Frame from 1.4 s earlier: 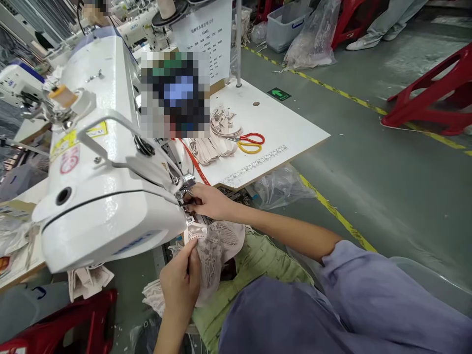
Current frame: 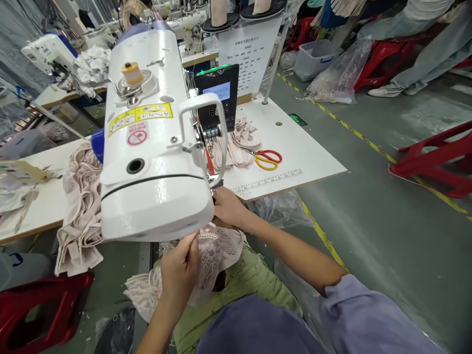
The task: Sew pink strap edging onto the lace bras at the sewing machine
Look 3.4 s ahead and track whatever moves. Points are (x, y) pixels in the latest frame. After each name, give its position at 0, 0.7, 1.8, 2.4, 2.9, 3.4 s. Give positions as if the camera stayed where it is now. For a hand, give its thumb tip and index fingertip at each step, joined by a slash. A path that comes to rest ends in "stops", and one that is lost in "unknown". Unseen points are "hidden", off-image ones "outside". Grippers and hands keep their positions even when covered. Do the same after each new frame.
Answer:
pink lace bra with strap: (215, 253) (214, 250) (213, 251) (211, 254) (259, 302) (230, 274)
left hand: (194, 242)/(198, 229) (194, 241)/(199, 230) (188, 241)/(192, 232) (188, 237)/(185, 240) (237, 274)/(249, 275) (183, 280)/(184, 284)
right hand: (204, 203)/(208, 205) (204, 202)/(204, 203) (201, 201)/(201, 200) (203, 202)/(203, 204) (216, 220)/(219, 220) (303, 191)/(308, 205)

